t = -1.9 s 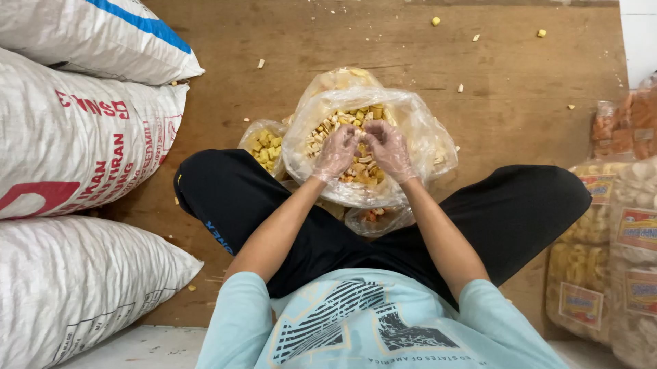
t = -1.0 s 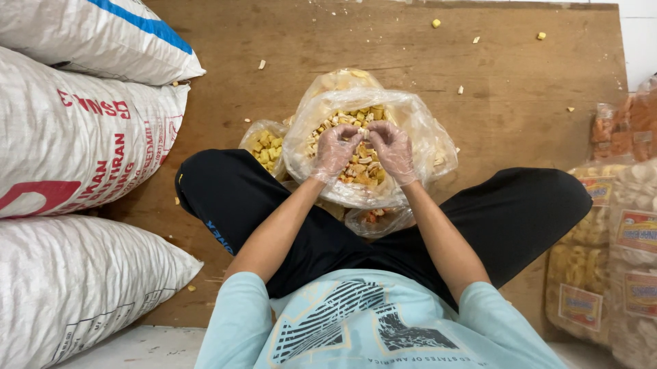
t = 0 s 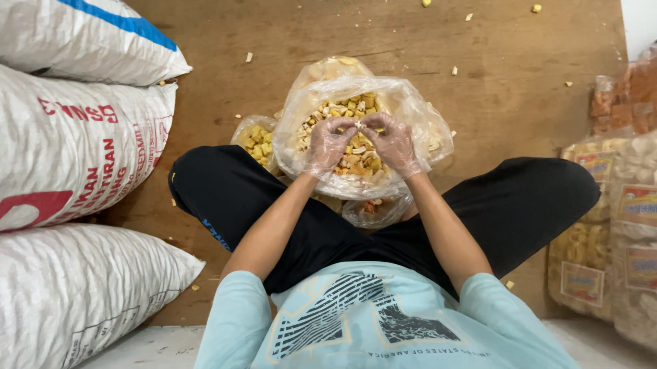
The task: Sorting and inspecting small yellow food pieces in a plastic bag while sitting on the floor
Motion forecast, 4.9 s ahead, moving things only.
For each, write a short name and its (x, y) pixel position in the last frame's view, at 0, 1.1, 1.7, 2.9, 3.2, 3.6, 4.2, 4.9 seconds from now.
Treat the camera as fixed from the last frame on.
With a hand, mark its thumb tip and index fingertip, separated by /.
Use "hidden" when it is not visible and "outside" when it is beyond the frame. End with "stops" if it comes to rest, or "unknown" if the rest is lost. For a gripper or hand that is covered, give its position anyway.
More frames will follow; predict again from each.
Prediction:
small yellow food piece: hidden hidden hidden hidden hidden hidden (351, 129) (305, 127)
left hand: (359, 129)/(360, 120) (446, 109)/(453, 101) (339, 160)/(343, 144) (341, 137)/(338, 137) (340, 129)/(340, 132) (338, 137)/(341, 135) (340, 142)/(339, 142) (310, 131)/(307, 118)
right hand: (357, 130)/(358, 118) (468, 119)/(472, 105) (369, 165)/(362, 149) (356, 152)/(361, 149) (354, 147)/(349, 136) (359, 142)/(355, 130) (351, 136)/(349, 123) (303, 139)/(309, 121)

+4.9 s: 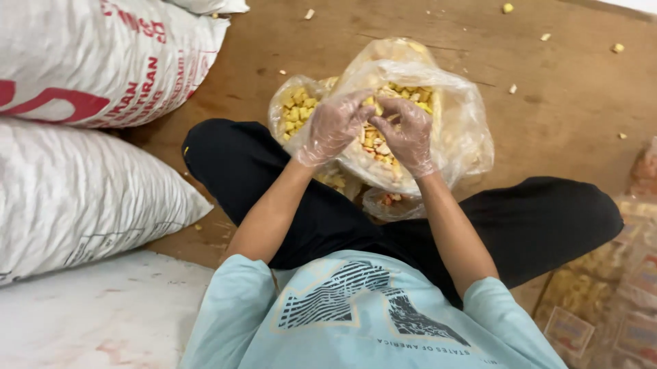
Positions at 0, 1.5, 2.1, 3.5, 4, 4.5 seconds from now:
left hand: (374, 109)/(375, 95) (311, 71)/(310, 61) (401, 116)/(401, 114) (400, 128)/(398, 109) (406, 122)/(406, 107) (400, 111)/(399, 98)
right hand: (365, 116)/(376, 98) (354, 80)/(354, 75) (385, 143)/(387, 139) (405, 123)/(405, 113) (408, 114)/(401, 107) (406, 111)/(401, 104)

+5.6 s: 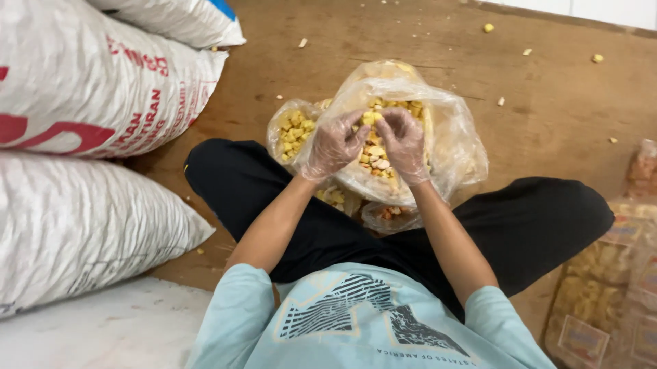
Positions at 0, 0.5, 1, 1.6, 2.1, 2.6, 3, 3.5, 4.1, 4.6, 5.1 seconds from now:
small yellow food piece: (371, 118) (287, 97) (281, 123) hidden hidden hidden hidden hidden hidden hidden hidden
left hand: (372, 127)/(367, 113) (284, 106)/(276, 89) (261, 110)/(252, 96) (339, 120)/(342, 110) (376, 143)/(376, 145) (376, 148)/(378, 144) (368, 150)/(371, 143) (380, 139)/(399, 133) (385, 134)/(384, 136) (399, 117)/(393, 109) (398, 118)/(396, 109)
right hand: (373, 118)/(378, 112) (294, 102)/(297, 94) (281, 102)/(281, 92) (366, 137)/(369, 133) (368, 169)/(374, 155) (375, 180)/(381, 160) (378, 181)/(378, 154) (382, 171)/(386, 165) (379, 177)/(386, 171) (406, 124)/(407, 128) (401, 123)/(401, 119)

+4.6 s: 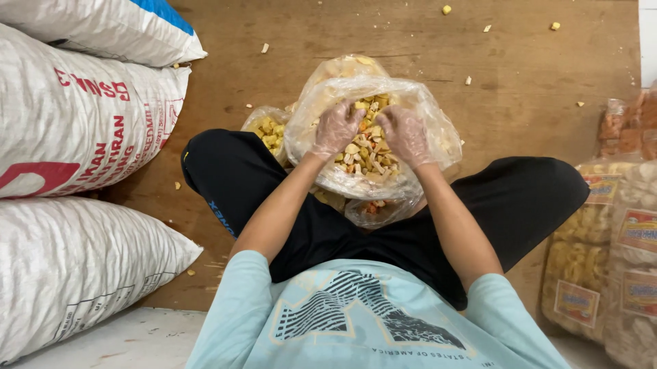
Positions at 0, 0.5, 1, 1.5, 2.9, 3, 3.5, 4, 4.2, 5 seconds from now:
small yellow food piece: (359, 106) (354, 105) (361, 112) (356, 118) (213, 119) (214, 116) (304, 121) hidden hidden hidden
left hand: (367, 111)/(360, 104) (365, 112)/(362, 104) (360, 118)/(361, 110) (367, 127)/(361, 114) (219, 121)/(216, 126) (221, 117)/(218, 122) (312, 124)/(306, 110) (357, 144)/(352, 149) (355, 152)/(350, 156) (352, 145)/(353, 147)
right hand: (375, 117)/(377, 120) (369, 117)/(369, 112) (377, 111)/(377, 106) (370, 112)/(372, 106) (245, 111)/(239, 93) (247, 107)/(243, 95) (317, 136)/(321, 126) (356, 165)/(368, 162) (357, 164)/(365, 159) (365, 150)/(364, 142)

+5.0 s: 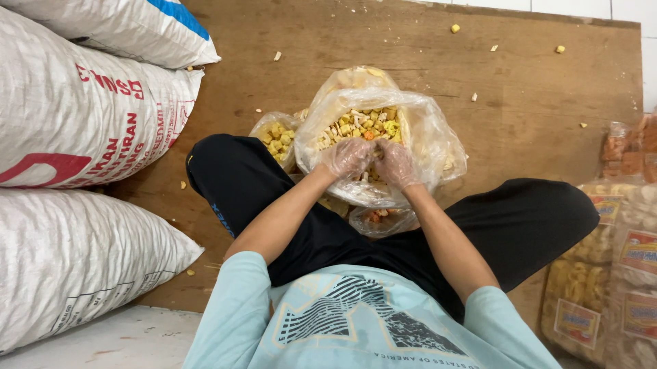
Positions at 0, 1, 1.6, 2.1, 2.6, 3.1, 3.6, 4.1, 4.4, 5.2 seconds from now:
small yellow food piece: hidden hidden hidden hidden hidden hidden hidden (350, 136) (295, 134) hidden
left hand: (360, 155)/(361, 156) (380, 144)/(385, 140) (362, 149)/(364, 139) (360, 154)/(362, 146) (361, 170)/(363, 163) (369, 161)/(372, 157) (371, 150)/(378, 148) (349, 145)/(350, 131) (295, 137)/(290, 124) (252, 123)/(242, 112)
right hand: (373, 159)/(371, 152) (368, 143)/(372, 140) (367, 170)/(369, 166) (368, 172)/(368, 164) (371, 167)/(371, 165) (380, 170)/(378, 166) (376, 152)/(374, 141) (346, 142)/(351, 131) (302, 137)/(297, 127) (266, 117)/(258, 105)

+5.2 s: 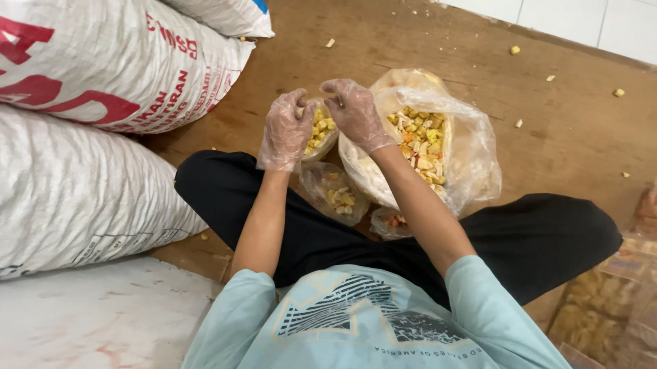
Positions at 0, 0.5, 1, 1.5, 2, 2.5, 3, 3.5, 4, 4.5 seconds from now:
left hand: (313, 105)/(306, 92) (373, 119)/(374, 110) (397, 148)/(398, 148) (398, 133)/(399, 130) (396, 137)/(398, 134) (395, 144)/(396, 142) (396, 149)/(396, 148) (394, 155)/(397, 150) (392, 169)/(397, 164) (393, 160)/(400, 156)
right hand: (326, 102)/(322, 88) (377, 136)/(381, 132) (394, 176)/(402, 174) (399, 178)/(400, 167) (391, 174)/(389, 154) (386, 171)/(390, 162) (402, 175)/(404, 179) (402, 197)/(404, 193) (401, 184)/(405, 185) (409, 177)/(411, 175)

